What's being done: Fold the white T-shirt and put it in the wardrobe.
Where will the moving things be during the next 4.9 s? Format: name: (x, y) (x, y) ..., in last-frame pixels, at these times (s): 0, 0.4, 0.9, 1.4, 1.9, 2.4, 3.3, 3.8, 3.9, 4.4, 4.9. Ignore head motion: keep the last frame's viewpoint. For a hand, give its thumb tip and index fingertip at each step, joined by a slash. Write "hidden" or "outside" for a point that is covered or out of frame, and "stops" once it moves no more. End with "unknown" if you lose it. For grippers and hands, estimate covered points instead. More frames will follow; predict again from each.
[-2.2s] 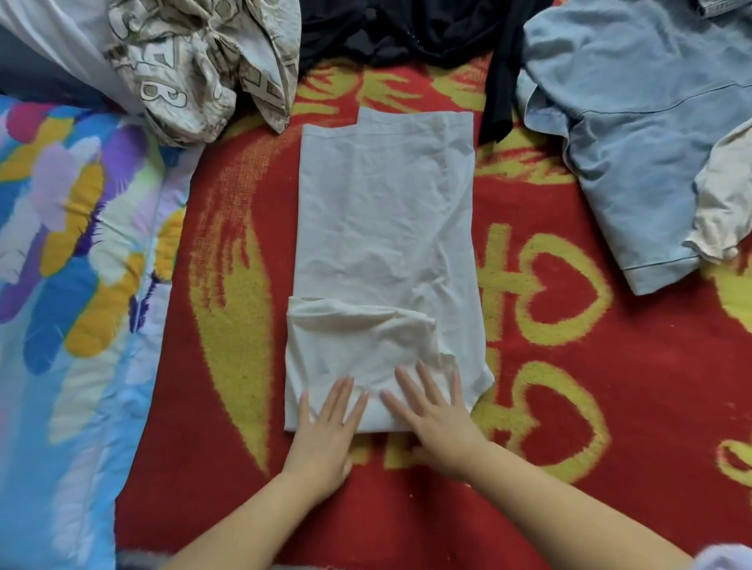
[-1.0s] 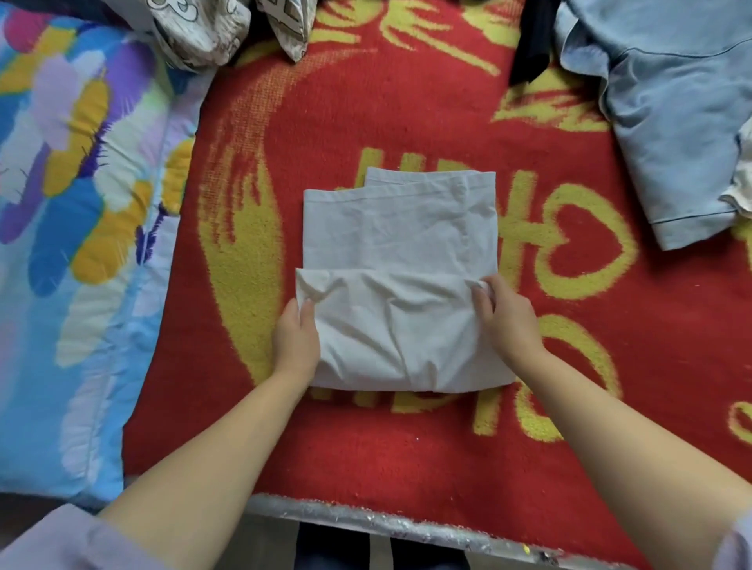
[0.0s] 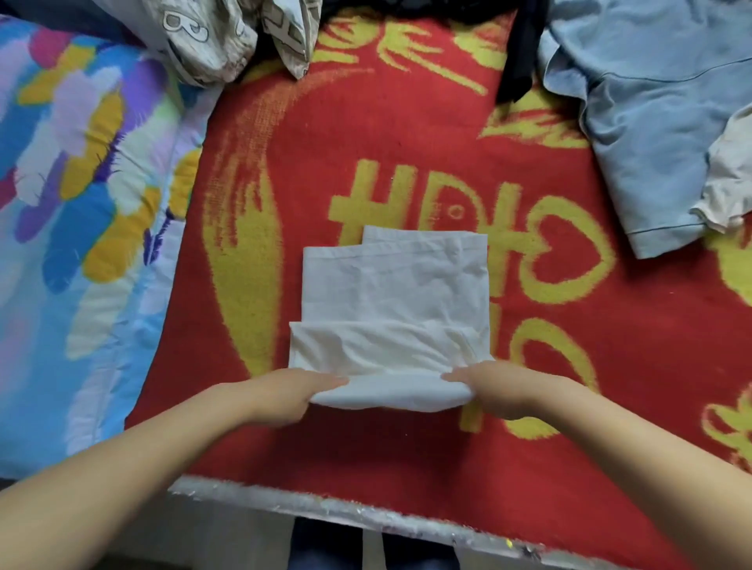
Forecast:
white T-shirt: (394, 320) (396, 312) (397, 314) (402, 311) (388, 325) (387, 321) (101, 424) outside outside outside outside
left hand: (293, 401)/(350, 406) (310, 265)/(311, 270) (292, 278)/(281, 289) (304, 356)/(306, 348) (289, 376)/(274, 349) (329, 359)/(368, 315) outside unknown
right hand: (485, 393)/(450, 382) (464, 269)/(472, 273) (486, 275)/(509, 271) (506, 307)/(507, 321) (537, 314)/(542, 320) (418, 356)/(388, 315) (136, 477)/(17, 462) outside outside outside outside

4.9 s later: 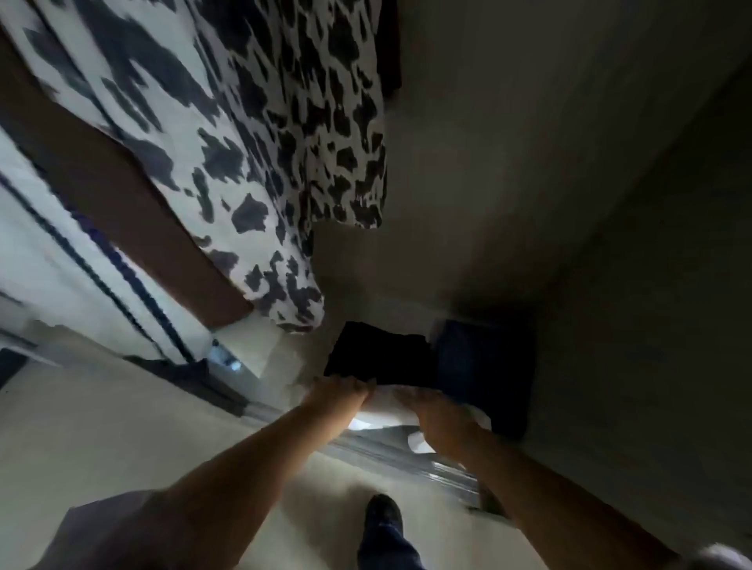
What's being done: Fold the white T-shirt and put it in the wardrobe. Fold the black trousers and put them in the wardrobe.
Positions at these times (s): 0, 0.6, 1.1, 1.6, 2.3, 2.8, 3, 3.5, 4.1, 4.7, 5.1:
white T-shirt: (388, 409) (389, 356) (393, 366) (393, 366) (393, 366) hidden hidden hidden hidden hidden hidden
left hand: (328, 434)/(357, 401) (355, 364)/(379, 351) (376, 355)/(386, 339) (419, 275)/(419, 267) outside/(695, 562) unknown
right hand: (420, 420)/(395, 386) (397, 386)/(387, 356) (395, 358)/(401, 350) (461, 294)/(468, 294) outside unknown

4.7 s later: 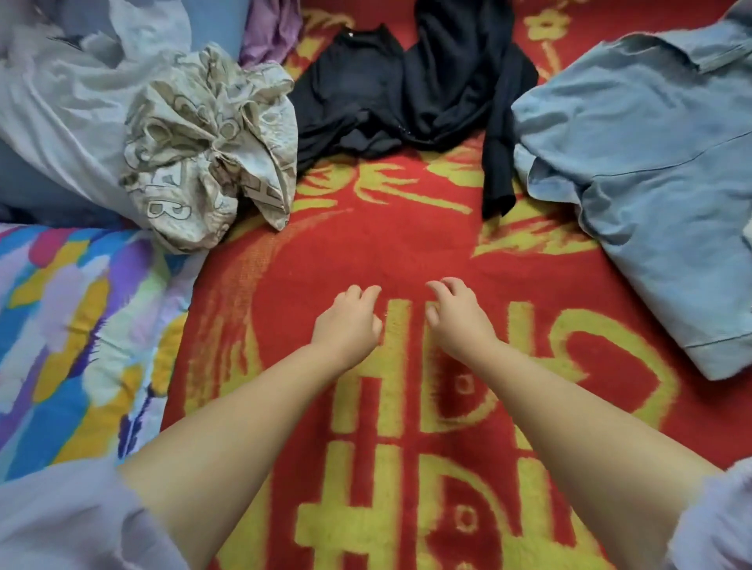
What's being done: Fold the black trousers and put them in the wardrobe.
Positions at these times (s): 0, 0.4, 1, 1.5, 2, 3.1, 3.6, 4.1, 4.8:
black short-sleeved garment: (350, 96) (350, 96) (346, 126) (329, 301) hidden hidden hidden hidden hidden
left hand: (371, 311)/(375, 283) (376, 222)/(380, 188) (356, 191)/(360, 192) (366, 383)/(380, 379) unknown
right hand: (433, 303)/(431, 281) (424, 302)/(418, 271) (423, 300)/(418, 268) (403, 406)/(378, 365) unknown

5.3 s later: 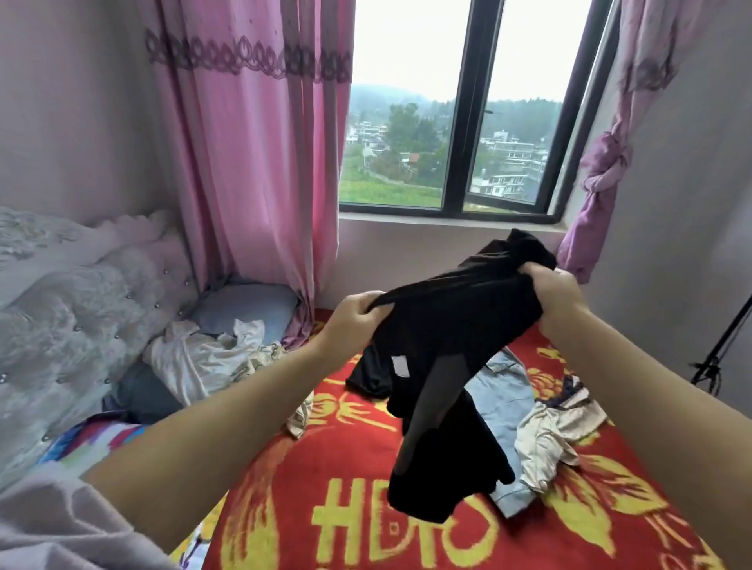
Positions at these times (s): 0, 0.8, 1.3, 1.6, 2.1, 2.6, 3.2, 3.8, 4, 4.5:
black short-sleeved garment: (449, 370) (401, 402) (404, 345) (398, 382) (379, 426) (391, 405) (395, 386) (396, 355) (386, 339) (347, 562)
left hand: (392, 304)/(401, 314) (342, 344)/(331, 351) (308, 284)/(317, 300) (325, 272)/(329, 299) (385, 320)/(398, 324) (429, 296)/(429, 300) (400, 267)/(386, 274) (353, 250)/(355, 250) (346, 273)/(349, 270) outside
right hand: (516, 268)/(514, 269) (493, 235)/(485, 242) (503, 283)/(495, 289) (489, 283)/(484, 297) (397, 342)/(385, 318) (446, 337)/(427, 333) (476, 366)/(483, 376) (459, 298)/(463, 301) (447, 304)/(451, 299) outside

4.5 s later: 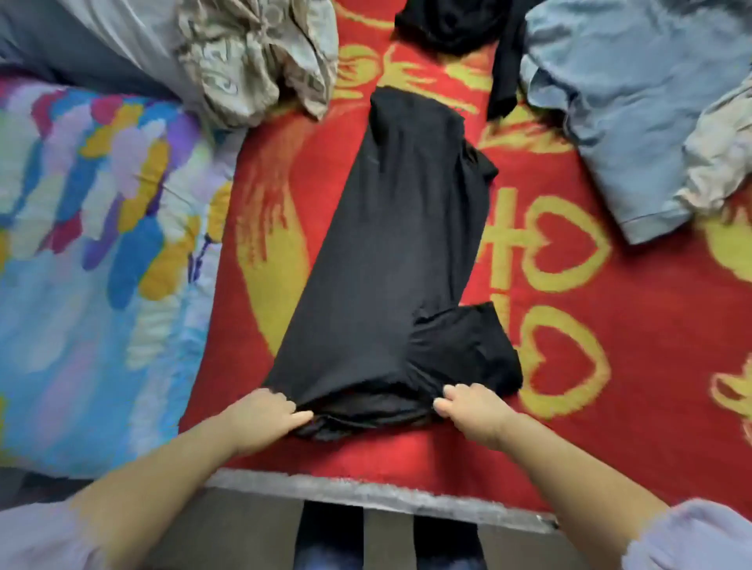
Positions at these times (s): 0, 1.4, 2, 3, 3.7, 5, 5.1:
black short-sleeved garment: (394, 276) (387, 278) (395, 247) (400, 263) (396, 272) (404, 262) (402, 264)
left hand: (283, 408)/(318, 409) (433, 278)/(419, 267) (432, 288)/(435, 282) (444, 329)/(443, 302) (460, 337)/(442, 300) (312, 373)/(291, 356) (311, 389)/(306, 390)
right hand: (457, 409)/(442, 403) (449, 142)/(449, 136) (476, 77)/(480, 71) (522, 142)/(506, 138) (490, 241)/(493, 224) (427, 455)/(387, 403) (417, 443)/(381, 405)

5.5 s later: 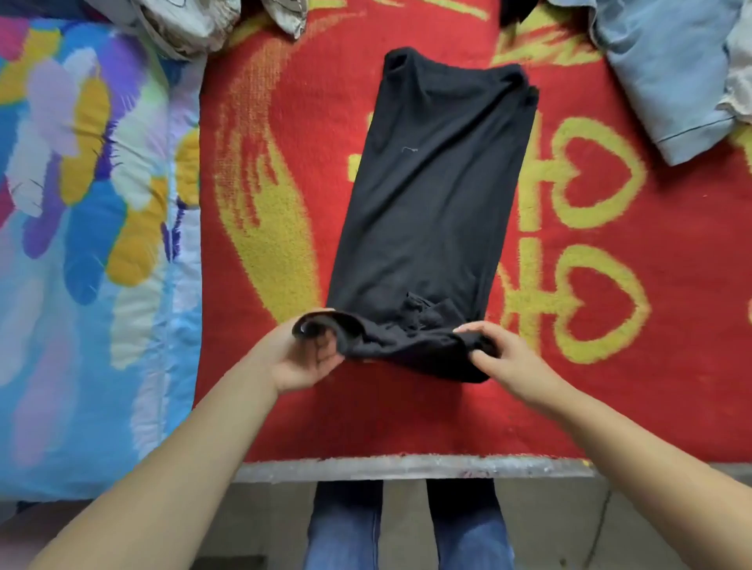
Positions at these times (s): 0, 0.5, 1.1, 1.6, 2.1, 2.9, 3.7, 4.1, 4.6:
black short-sleeved garment: (425, 223) (432, 205) (439, 265) (436, 245) (433, 245) (421, 238) (429, 224) (383, 166) outside
left hand: (340, 323)/(339, 329) (382, 349)/(388, 287) (357, 314)/(366, 323) (357, 235)/(356, 250) (366, 317)/(412, 272) (345, 216)/(346, 230) (383, 257)/(406, 212) (297, 257)/(320, 134) unknown
right hand: (472, 354)/(452, 335) (427, 350)/(428, 288) (494, 334)/(487, 336) (503, 267)/(510, 272) (470, 320)/(451, 268) (505, 201)/(507, 216) (474, 246)/(438, 206) (488, 159)/(381, 99) unknown

